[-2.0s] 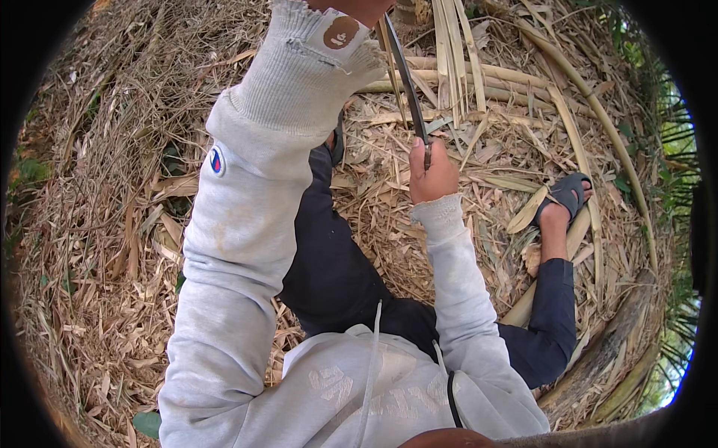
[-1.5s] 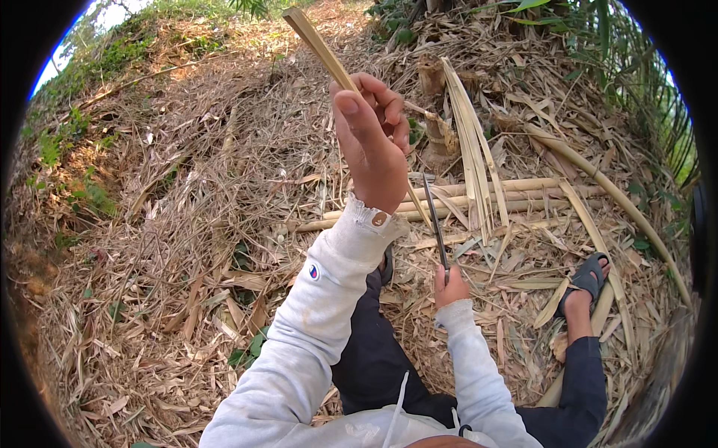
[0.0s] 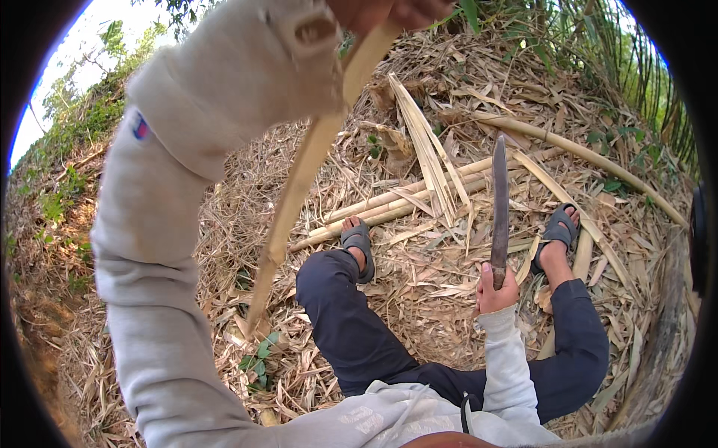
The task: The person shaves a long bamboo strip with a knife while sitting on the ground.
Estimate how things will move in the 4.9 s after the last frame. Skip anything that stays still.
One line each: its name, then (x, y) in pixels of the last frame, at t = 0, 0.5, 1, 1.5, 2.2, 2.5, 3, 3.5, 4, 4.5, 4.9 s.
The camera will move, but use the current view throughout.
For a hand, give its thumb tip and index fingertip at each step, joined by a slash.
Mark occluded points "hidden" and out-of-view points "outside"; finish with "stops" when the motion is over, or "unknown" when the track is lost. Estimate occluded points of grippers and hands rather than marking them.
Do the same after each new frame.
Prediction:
long flat bamboo strip: (314, 151) (460, 252) (466, 250) (402, 201) (402, 200) (398, 196) (396, 197) (395, 206) (403, 217) (413, 209) (401, 205)
large knife with wooden handle: (500, 222) (561, 199) (533, 146) (493, 100) (391, 226) (388, 220) (392, 224) (394, 230) (456, 130) (468, 138) (392, 244)
left hand: outside/(434, 4) (478, 184)/(490, 226) (430, 218)/(471, 258) (389, 212)/(408, 240) (387, 225)/(405, 233) (383, 226)/(400, 239) (378, 230)/(397, 243) (383, 235)/(398, 249) (394, 240)/(406, 254) (399, 245)/(410, 259) (388, 243)/(402, 251)
right hand: (478, 266)/(478, 272) (545, 206)/(540, 216) (511, 146)/(518, 154) (483, 127)/(490, 132) (424, 246)/(444, 223) (423, 237)/(454, 214) (427, 224)/(458, 208) (431, 219)/(460, 204) (473, 163)/(494, 163) (481, 170)/(502, 169) (441, 246)/(419, 206)

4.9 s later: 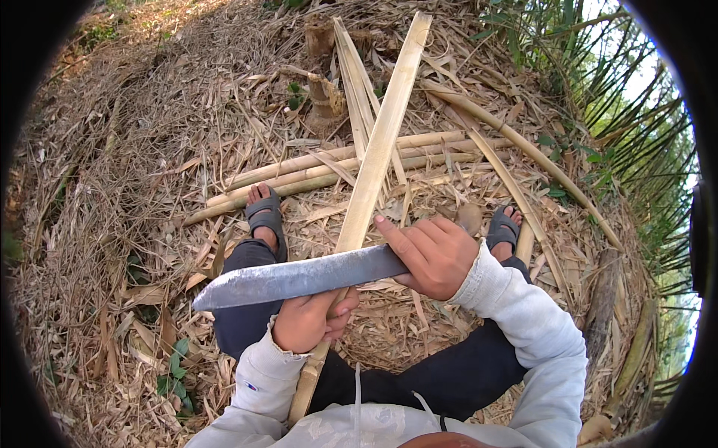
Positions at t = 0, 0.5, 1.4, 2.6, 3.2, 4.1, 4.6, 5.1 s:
long flat bamboo strip: (360, 213) (337, 241) (334, 256) (363, 222) (365, 222) (365, 225) (361, 228) (376, 229)
large knife with wooden handle: (342, 269) (323, 285) (461, 128) (446, 117) (503, 115) (363, 245) (401, 172) (441, 117)
left hand: (341, 273)/(360, 284) (317, 284)/(342, 292) (327, 279)/(340, 300) (345, 289)/(353, 307) (345, 283)/(362, 293) (350, 282)/(354, 298) (349, 282)/(353, 299) (363, 293)/(366, 311)
right hand: (408, 271)/(390, 220) (358, 311)/(392, 269) (451, 172)/(475, 173) (456, 167)/(476, 163) (509, 134)/(497, 171) (389, 254)/(422, 230) (423, 201)/(450, 196) (468, 141)/(481, 155)

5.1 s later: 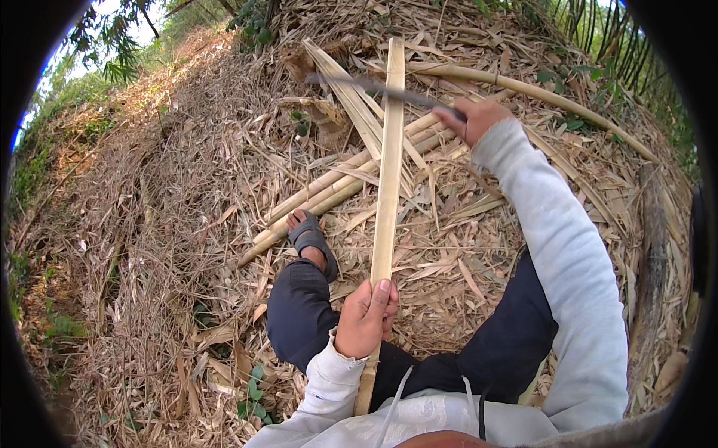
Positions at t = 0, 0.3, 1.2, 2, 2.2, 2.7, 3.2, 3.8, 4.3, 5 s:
long flat bamboo strip: (386, 218) (389, 231) (346, 225) (446, 222) (456, 217) (400, 208) (374, 209) (374, 206) (377, 212) (363, 218)
large knife with wooden handle: (413, 97) (406, 135) (460, 77) (519, 95) (530, 92) (402, 123) (362, 237) (382, 222) (410, 133) (363, 243)
left hand: (389, 278)/(399, 295) (387, 293)/(396, 309) (349, 244)/(370, 264) (399, 254)/(438, 298) (414, 267)/(443, 304) (379, 246)/(412, 266) (362, 243)/(391, 260) (365, 245)/(392, 266) (362, 249)/(391, 272) (365, 257)/(387, 272)
right hand: (442, 109)/(468, 116) (429, 131)/(456, 126) (450, 94)/(449, 128) (466, 104)/(487, 112) (479, 94)/(497, 102) (437, 157)/(464, 171) (397, 252)/(428, 221) (410, 221)/(440, 195) (435, 164)/(461, 161) (397, 260)/(426, 226)

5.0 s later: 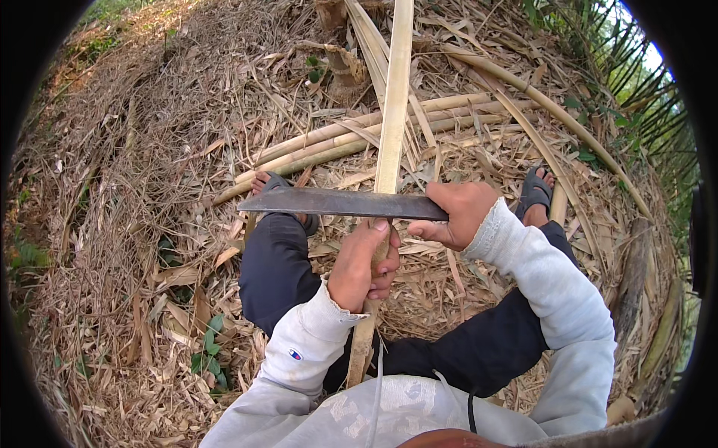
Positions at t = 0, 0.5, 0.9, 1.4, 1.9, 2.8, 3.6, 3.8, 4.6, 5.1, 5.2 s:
long flat bamboo strip: (387, 177) (400, 184) (394, 190) (405, 186) (400, 186) (422, 166) (413, 182) (396, 176) (415, 182) (406, 215) (404, 216)
large knife with wooden handle: (376, 205) (387, 216) (432, 141) (403, 193) (395, 210) (417, 180) (453, 113) (408, 171) (491, 92) (474, 120) (478, 116)
left hand: (380, 221)/(397, 243) (405, 233)/(413, 237) (407, 237)/(409, 243) (421, 255)/(419, 246) (408, 245)/(398, 225) (411, 252)/(409, 253) (405, 255)/(406, 258) (397, 258)/(398, 258) (403, 263)/(400, 271) (405, 288)/(375, 281) (405, 288)/(374, 276)
right hand: (411, 232)/(445, 204) (424, 235)/(458, 199) (458, 179)/(489, 172) (436, 211)/(467, 190) (425, 224)/(458, 192) (444, 177)/(471, 162) (464, 139)/(490, 140) (442, 158)/(470, 149) (497, 106)/(498, 143) (442, 131)/(453, 139) (446, 130)/(453, 127)

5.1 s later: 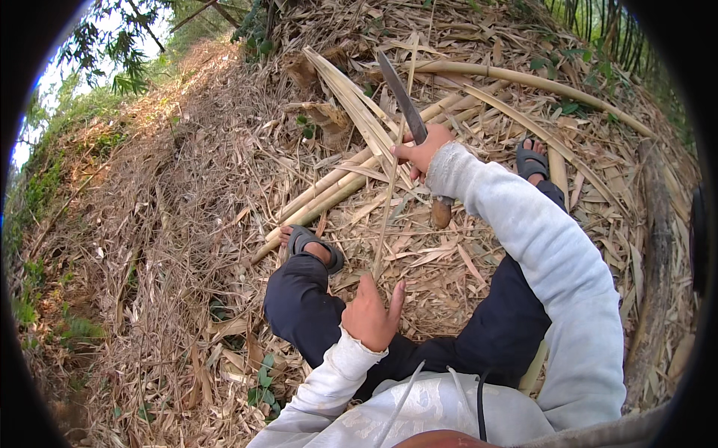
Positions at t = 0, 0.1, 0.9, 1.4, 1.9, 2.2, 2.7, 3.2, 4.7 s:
long flat bamboo strip: (384, 224) (381, 225) (380, 187) (349, 208) (350, 211) (354, 203) (363, 203) (378, 202) (381, 233)
large knife with wooden handle: (416, 125) (418, 121) (401, 84) (348, 237) (363, 163) (360, 217) (374, 166) (411, 103) (440, 77)
left hand: (402, 286)/(375, 285) (400, 285)/(371, 280) (362, 201)/(391, 211) (335, 215)/(361, 216) (341, 230)/(362, 231) (343, 229)/(365, 229) (349, 243)/(374, 245) (357, 265)/(378, 270) (350, 354)/(370, 356)
right hand: (391, 146)/(408, 149) (394, 144)/(404, 138) (415, 121)/(427, 129) (386, 247)/(399, 210) (392, 189)/(418, 171) (391, 221)/(410, 187) (401, 175)/(428, 157) (432, 131)/(452, 129) (445, 86)/(451, 113)

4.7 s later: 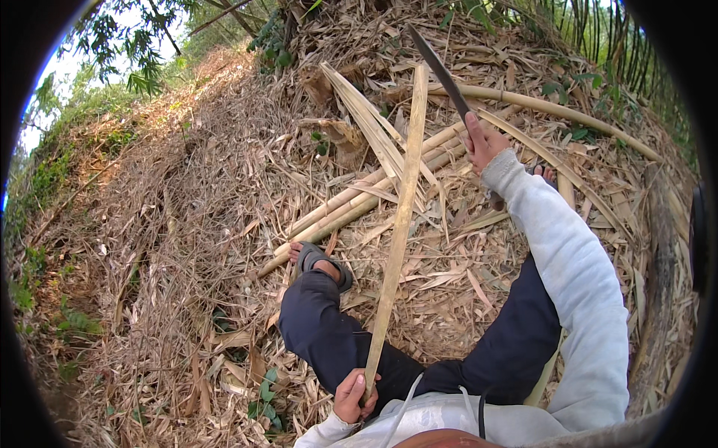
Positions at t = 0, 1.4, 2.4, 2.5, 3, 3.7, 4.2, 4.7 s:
long flat bamboo strip: (395, 258) (384, 208) (384, 229) (383, 228) (391, 221) (393, 223) (409, 234) (425, 236)
large knife with wooden handle: (461, 105) (384, 186) (397, 183) (392, 195) (394, 200) (408, 184) (460, 112) (492, 89)
left hand: (359, 375)/(378, 377) (395, 237)/(395, 246) (386, 254)/(387, 246) (388, 254)/(390, 247) (390, 262)/(392, 254) (391, 271)/(395, 265) (400, 286)/(404, 280) (406, 292)/(410, 287)
right hand: (466, 115)/(469, 142) (412, 211)/(434, 204) (421, 201)/(448, 190) (418, 215)/(446, 201) (426, 214)/(453, 201) (441, 185)/(467, 175) (473, 132)/(492, 135) (492, 107)/(511, 124)

